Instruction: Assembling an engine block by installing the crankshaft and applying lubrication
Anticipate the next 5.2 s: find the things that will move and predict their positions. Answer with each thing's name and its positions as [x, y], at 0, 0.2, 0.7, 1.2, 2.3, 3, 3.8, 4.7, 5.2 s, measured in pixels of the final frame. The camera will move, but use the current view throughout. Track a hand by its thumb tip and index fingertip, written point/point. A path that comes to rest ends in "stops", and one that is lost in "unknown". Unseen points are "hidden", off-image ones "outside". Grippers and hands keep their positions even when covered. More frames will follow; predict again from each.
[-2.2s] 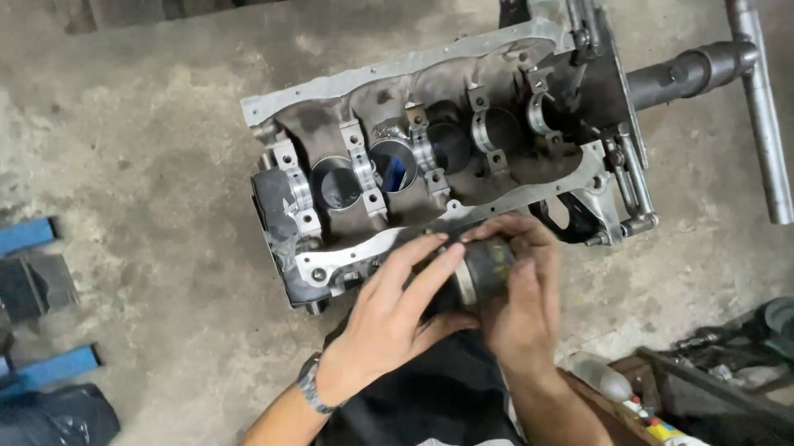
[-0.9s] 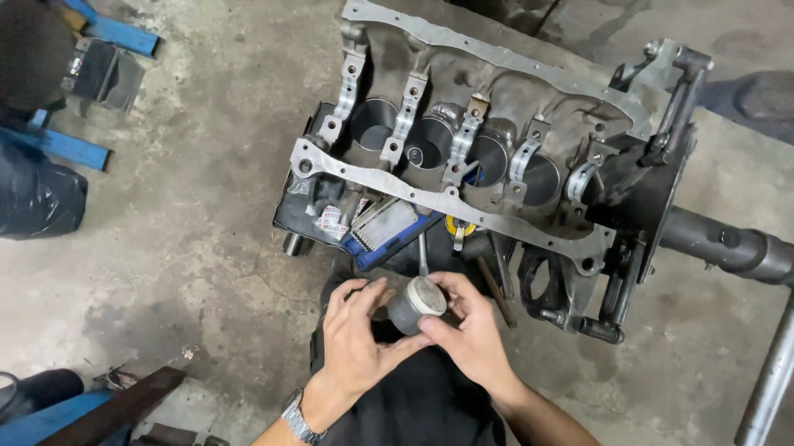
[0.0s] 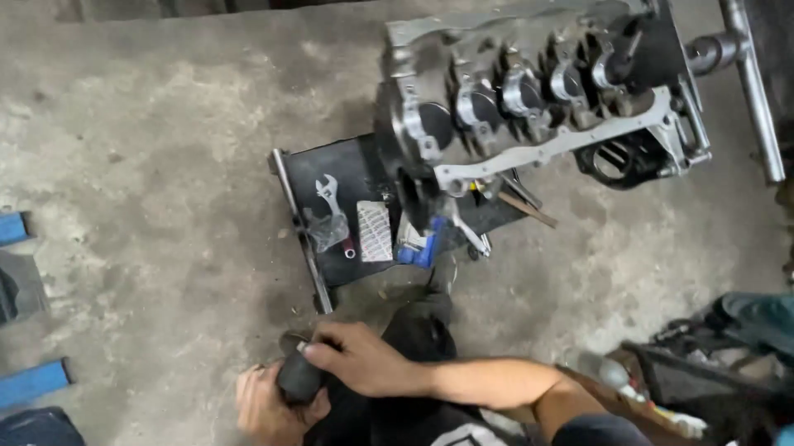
small dark grease jar: [299, 377] [207, 411] [178, 248] [286, 33] outside outside outside outside outside
round pale jar lid: [313, 348] [226, 370] [182, 237] [295, 96] hidden hidden hidden hidden hidden
left hand: [325, 401]/[290, 372] [241, 412]/[210, 387] [177, 224]/[196, 259] [275, 11]/[283, 62] outside outside outside outside outside
right hand: [309, 358]/[326, 370] [204, 376]/[234, 395] [155, 253]/[187, 206] [261, 96]/[289, 99] outside [352, 37]/[395, 15] [363, 97]/[405, 128] [356, 98]/[395, 133] [366, 126]/[404, 156]

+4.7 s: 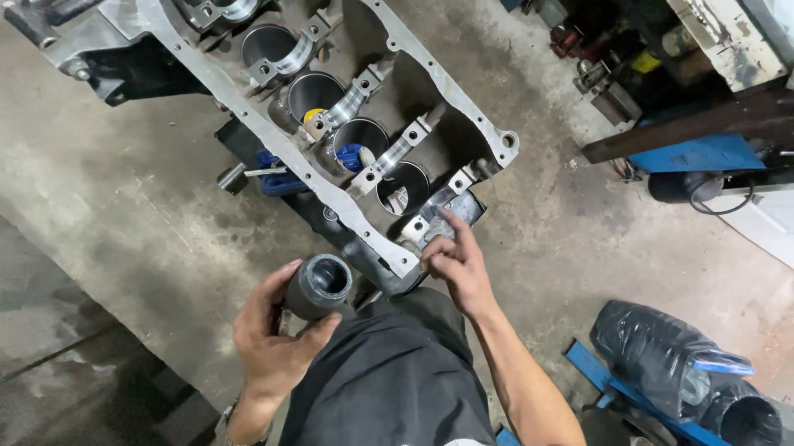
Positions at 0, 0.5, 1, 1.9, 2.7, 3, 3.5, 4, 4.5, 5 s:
small dark grease jar: [319, 286] [305, 286] [306, 283] [310, 284] [382, 295] [391, 299] [338, 281] [277, 251] [260, 263] [256, 263]
left hand: [336, 315]/[297, 269] [324, 315]/[284, 271] [323, 316]/[286, 271] [330, 314]/[287, 268] [384, 315]/[358, 282] [384, 316]/[378, 303] [309, 290]/[323, 280] [279, 250]/[243, 236] [265, 262]/[221, 254] [266, 266]/[218, 253]
right hand: [434, 268]/[437, 218] [434, 247]/[448, 200] [477, 214]/[443, 195] [441, 247]/[442, 205] [441, 321]/[411, 294] [428, 327]/[417, 313] [370, 329]/[358, 310] [427, 238]/[416, 183] [417, 196]/[374, 161] [445, 178]/[405, 141]

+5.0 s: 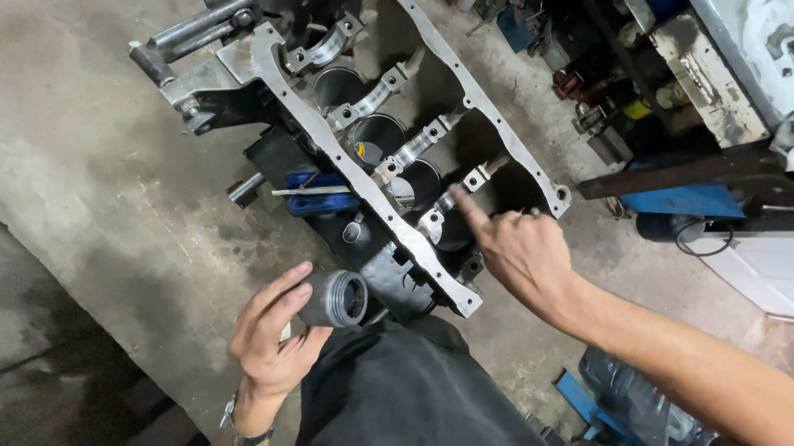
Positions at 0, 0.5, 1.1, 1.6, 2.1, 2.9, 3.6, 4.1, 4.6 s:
small dark grease jar: [334, 299] [367, 301] [380, 300] [357, 299] [346, 295] [365, 306] [367, 306] [358, 305] [309, 277]
round pale jar lid: [287, 330] hidden hidden hidden hidden [316, 336] [323, 335] [315, 337] [252, 297]
left hand: [338, 300]/[305, 289] [374, 317]/[342, 282] [376, 304]/[359, 288] [354, 309]/[335, 286] [346, 308]/[321, 279] [372, 324]/[337, 285] [375, 320]/[342, 288] [369, 322]/[334, 289] [309, 298]/[282, 253]
right hand: [494, 220]/[458, 185] [465, 255]/[445, 219] [454, 333]/[419, 298] [465, 224]/[457, 211] [470, 224]/[437, 196] [486, 215]/[455, 181] [490, 282]/[480, 234] [469, 227]/[445, 192] [491, 219]/[451, 186]

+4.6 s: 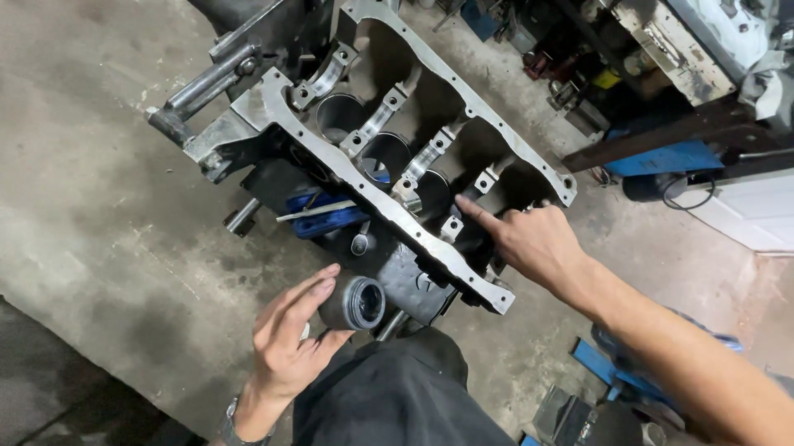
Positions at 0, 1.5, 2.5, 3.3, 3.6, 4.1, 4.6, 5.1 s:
small dark grease jar: [354, 304] [378, 282] [331, 237] [335, 249] [334, 243] [335, 245] [345, 242] [356, 246]
round pale jar lid: [305, 331] hidden [293, 269] [294, 284] [293, 275] [295, 282] [302, 277] [311, 280]
left hand: [356, 323]/[326, 285] [374, 291]/[358, 263] [348, 258]/[303, 220] [346, 266]/[302, 230] [348, 266]/[306, 229] [351, 264]/[307, 225] [357, 261]/[315, 222] [368, 266]/[327, 225]
right hand: [505, 221]/[463, 195] [462, 326]/[426, 286] [452, 199]/[423, 159] [450, 196]/[423, 176] [447, 192]/[434, 182] [434, 192]/[419, 165] [438, 189]/[413, 183] [450, 183]/[422, 148]

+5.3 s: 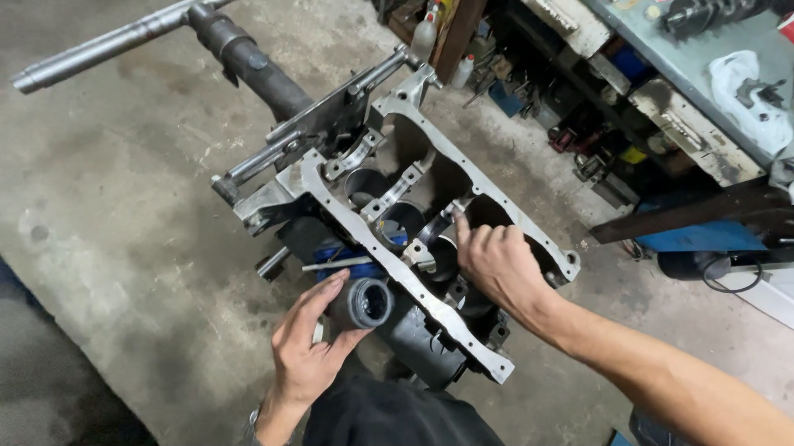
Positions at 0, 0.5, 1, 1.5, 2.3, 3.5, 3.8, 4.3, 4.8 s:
small dark grease jar: [361, 304] [382, 302] [339, 270] [318, 261] [322, 248] [341, 274] [316, 267] [289, 263] [281, 254]
round pale jar lid: [319, 332] [310, 315] [301, 299] [279, 288] [283, 274] [277, 291] [275, 296] [250, 291] [238, 281]
left hand: [369, 321]/[338, 280] [372, 303]/[368, 281] [350, 294]/[316, 252] [326, 282]/[295, 242] [331, 272]/[301, 233] [346, 282]/[320, 253] [326, 284]/[291, 248] [299, 282]/[267, 247] [291, 276]/[255, 237]
right hand: [473, 241]/[443, 212] [427, 334]/[427, 318] [418, 222]/[399, 186] [413, 217]/[394, 189] [416, 228]/[389, 212] [390, 300]/[384, 289] [400, 266]/[365, 248] [386, 186]/[366, 157] [375, 174]/[354, 155]

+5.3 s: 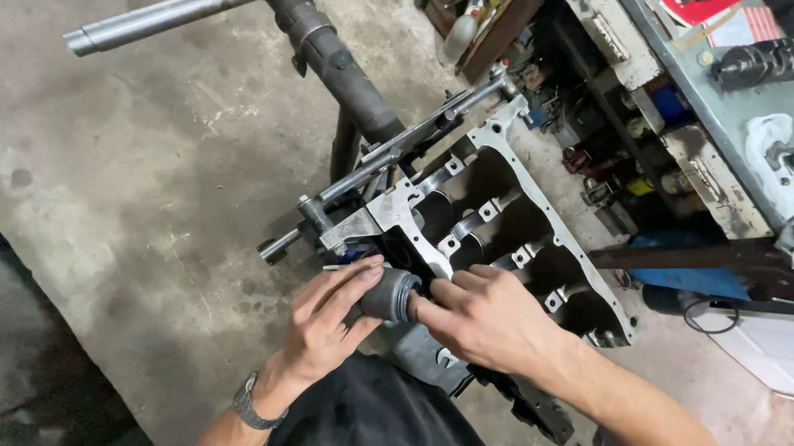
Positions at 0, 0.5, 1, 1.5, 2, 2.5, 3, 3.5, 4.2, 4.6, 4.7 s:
small dark grease jar: [390, 294] [372, 285] [362, 297] [375, 286] [388, 289] [389, 290] [368, 282] [361, 278] [368, 286] [357, 292] [357, 299]
left hand: [389, 311]/[378, 269] [376, 308]/[352, 261] [364, 315]/[343, 269] [377, 311]/[353, 266] [383, 303]/[375, 266] [381, 294]/[375, 270] [371, 301]/[347, 260] [367, 299]/[343, 260] [370, 306]/[345, 265] [363, 313]/[335, 272] [362, 314]/[334, 273]
right hand: [432, 322]/[427, 300] [467, 227]/[444, 184] [454, 213]/[437, 178] [471, 229]/[437, 206] [432, 319]/[418, 299] [425, 323]/[412, 305] [458, 213]/[449, 178] [452, 209]/[436, 183] [467, 199]/[446, 161] [477, 204]/[444, 170] [478, 203]/[451, 166]

